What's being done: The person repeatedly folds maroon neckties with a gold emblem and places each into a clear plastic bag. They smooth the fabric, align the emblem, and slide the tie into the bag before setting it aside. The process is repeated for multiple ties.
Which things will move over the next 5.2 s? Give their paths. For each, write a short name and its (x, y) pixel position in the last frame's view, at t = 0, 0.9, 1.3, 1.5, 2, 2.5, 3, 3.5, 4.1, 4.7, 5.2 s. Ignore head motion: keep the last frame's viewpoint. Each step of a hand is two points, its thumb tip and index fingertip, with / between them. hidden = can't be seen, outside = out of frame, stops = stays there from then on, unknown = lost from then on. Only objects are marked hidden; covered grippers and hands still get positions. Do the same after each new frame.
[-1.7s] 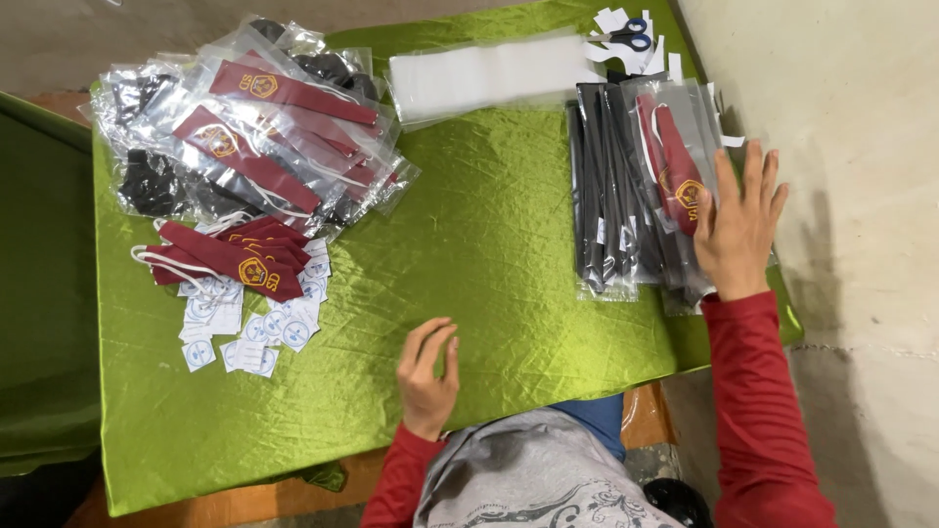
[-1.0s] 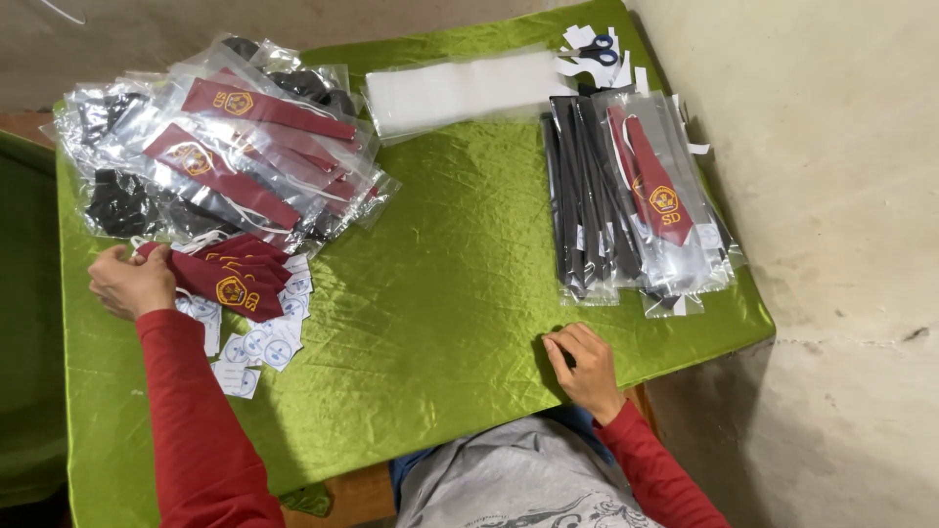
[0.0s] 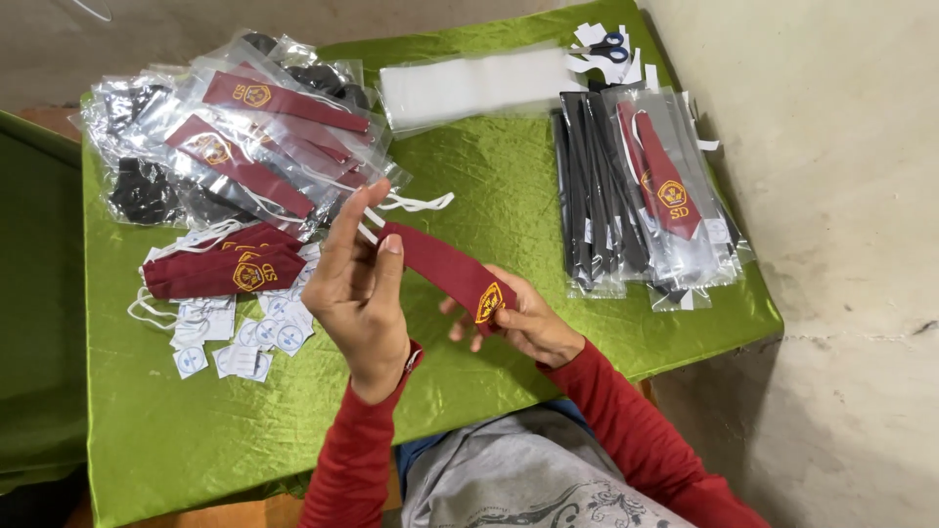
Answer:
maroon necktie with gold emblem: (448, 270) (474, 269) (475, 268) (474, 273) (476, 277) (474, 273) (471, 272) (473, 274) (472, 271) (468, 305) (474, 307)
left hand: (392, 237)/(361, 193) (386, 290)/(385, 265) (443, 305)/(422, 275) (419, 291)/(411, 279) (428, 299)/(411, 295) (407, 313)/(425, 284) (441, 318)/(404, 284) (436, 316)/(416, 283) (407, 302)/(409, 293) (456, 297)/(445, 262) (477, 295)/(493, 284)
right hand: (499, 315)/(457, 274) (511, 261)/(512, 237) (510, 289)/(512, 258) (521, 271)/(523, 248) (523, 262)/(521, 255) (546, 274)/(522, 259) (503, 292)/(515, 257) (513, 289)/(511, 258) (510, 283)/(514, 260) (473, 307)/(467, 315) (473, 301)/(470, 291)

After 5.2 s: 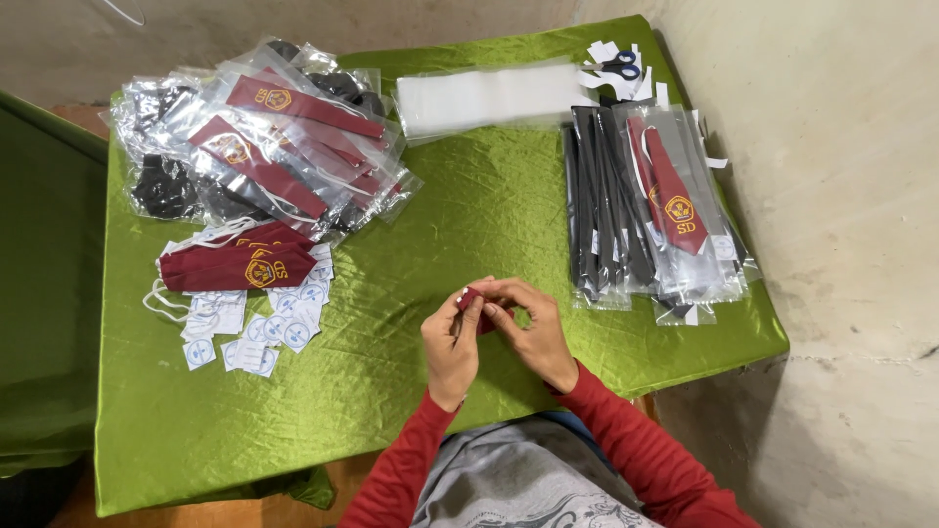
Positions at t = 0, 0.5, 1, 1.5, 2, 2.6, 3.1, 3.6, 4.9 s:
maroon necktie with gold emblem: (478, 309) (507, 320) (508, 323) (507, 314) (498, 319) (478, 282) stops
left hand: (482, 298)/(498, 288) (515, 309)/(517, 305) (492, 349)/(506, 368) (491, 336)/(449, 291) (508, 316)/(511, 308) (477, 296)/(485, 315) (466, 307)/(462, 348) (503, 359)/(489, 324) (505, 404)/(484, 356)
right hand: (478, 304)/(476, 294) (493, 321)/(495, 297) (507, 229)/(509, 240) (486, 269)/(495, 277) (494, 259)/(500, 271) (484, 216)/(493, 225) (480, 219)/(494, 226) (478, 325)/(465, 299) (478, 251)/(470, 216)

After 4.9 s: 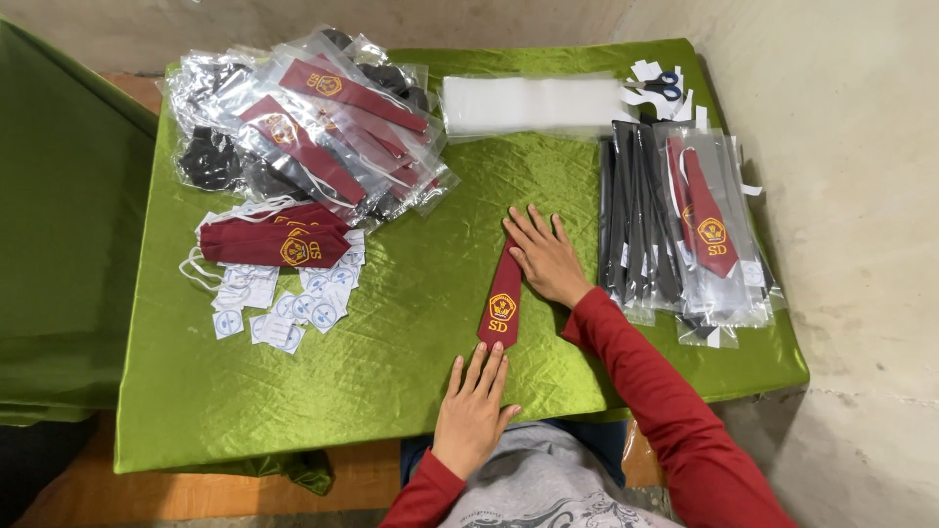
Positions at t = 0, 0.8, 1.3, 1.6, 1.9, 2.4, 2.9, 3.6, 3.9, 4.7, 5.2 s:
maroon necktie with gold emblem: (505, 287) (505, 287) (510, 292) (501, 303) (492, 311) (505, 281) (508, 276) (503, 271) stops
left hand: (522, 405)/(507, 355) (527, 392)/(512, 339) (484, 302)/(475, 273) (516, 246)/(515, 233) (515, 245)/(512, 240) (456, 235)/(452, 233) (448, 270)/(443, 263) (483, 314)/(473, 279) (498, 310)/(491, 275) (445, 268)/(427, 266) (452, 278)/(429, 279)
right hand: (509, 252)/(504, 217) (506, 251)/(507, 214) (507, 246)/(512, 236) (500, 255)/(508, 230) (495, 263)/(508, 211) (512, 295)/(508, 290) (529, 261)/(544, 264) (521, 294)/(529, 260) (509, 298)/(517, 263) (519, 306)/(523, 279) (504, 293)/(499, 271)

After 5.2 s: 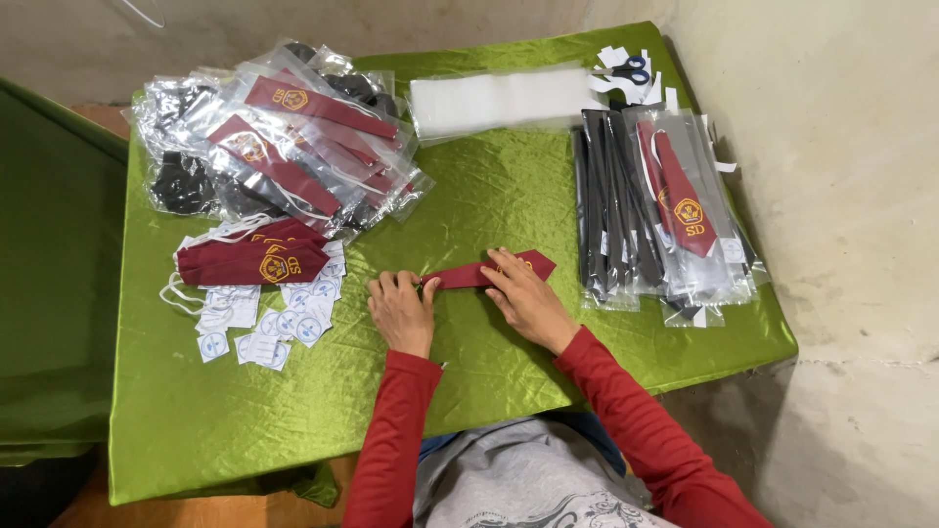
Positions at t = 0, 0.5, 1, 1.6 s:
maroon necktie with gold emblem: (481, 273) (495, 282) (493, 281) (494, 309)
left hand: (437, 283)/(413, 285) (485, 280)/(479, 276) (505, 279)/(492, 251) (494, 315)/(493, 296)
right hand: (487, 293)/(481, 272) (482, 285)/(476, 275) (504, 253)/(509, 248) (497, 254)/(496, 257)

